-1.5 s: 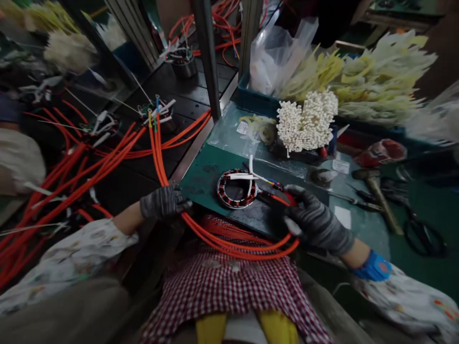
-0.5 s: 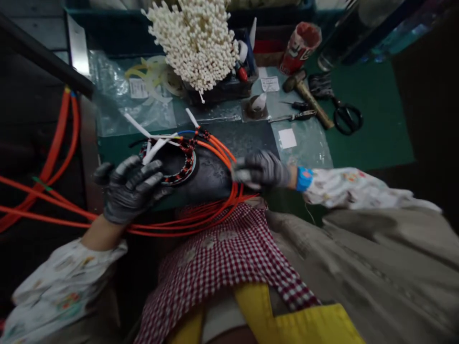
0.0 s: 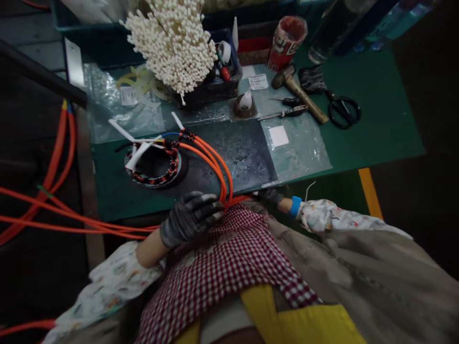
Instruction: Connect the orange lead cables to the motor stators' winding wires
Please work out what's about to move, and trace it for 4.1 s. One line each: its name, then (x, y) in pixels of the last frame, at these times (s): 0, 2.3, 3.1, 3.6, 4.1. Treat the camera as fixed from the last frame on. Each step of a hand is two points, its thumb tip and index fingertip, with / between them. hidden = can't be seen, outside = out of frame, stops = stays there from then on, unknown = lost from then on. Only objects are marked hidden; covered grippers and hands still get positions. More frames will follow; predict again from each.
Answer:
motor stator with orange lead cables: (153, 162) (159, 163) (165, 163) (175, 177) (172, 177)
left hand: (215, 216)/(223, 215) (162, 169)/(170, 166) (142, 181)/(127, 160) (187, 203)/(150, 165) (177, 203)/(138, 168)
right hand: (245, 186)/(245, 185) (185, 119)/(184, 126) (167, 183)/(161, 177) (189, 194)/(179, 199) (190, 194)/(179, 196)

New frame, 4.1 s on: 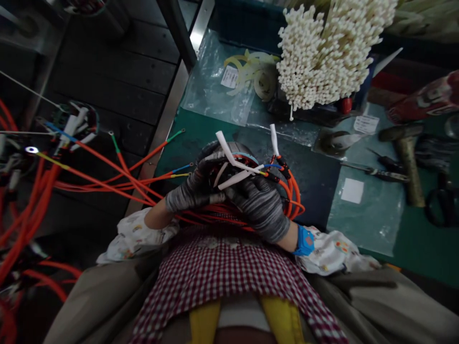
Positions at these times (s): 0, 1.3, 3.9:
motor stator with orange lead cables: (231, 172) (249, 173) (256, 167)
small green curved circuit board: hidden (236, 191) (240, 178)
left hand: (226, 200)/(222, 158) (252, 200)/(252, 159) (259, 184)/(239, 148)
right hand: (233, 192)/(222, 188) (247, 189)/(242, 171) (293, 188)/(282, 185)

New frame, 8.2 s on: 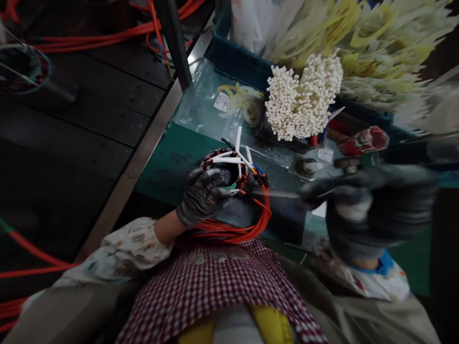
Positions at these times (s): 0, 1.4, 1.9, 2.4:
right hand: (308, 178)/(307, 183) (250, 223)/(253, 229) (222, 175)/(224, 179) (232, 181)/(231, 179)

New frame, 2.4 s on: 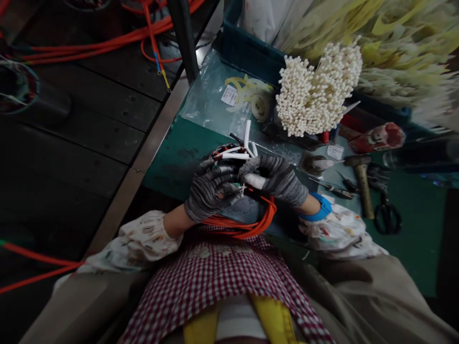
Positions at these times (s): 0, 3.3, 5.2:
motor stator with orange lead cables: (231, 169) (224, 172) (222, 174)
left hand: (236, 190)/(237, 189) (220, 196)/(213, 189) (219, 191)/(215, 185)

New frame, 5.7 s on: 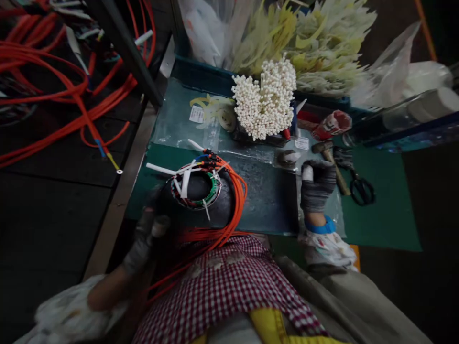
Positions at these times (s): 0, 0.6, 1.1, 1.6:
motor stator with orange lead cables: (196, 187) (200, 176) (211, 196) (214, 193)
small green curved circuit board: (212, 194) (209, 187) (223, 208) (227, 204)
small white glue bottle: (293, 157) (237, 202) (223, 226) (239, 217)
right hand: (301, 163)/(304, 163) (243, 201)/(244, 194) (218, 232)/(210, 222) (228, 222)/(223, 216)

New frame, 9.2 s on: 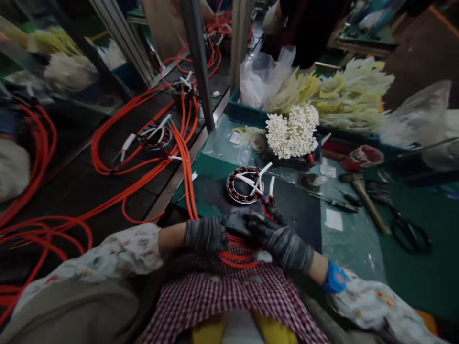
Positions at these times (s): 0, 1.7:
right hand: (253, 252)/(245, 235) (247, 221)/(239, 216)

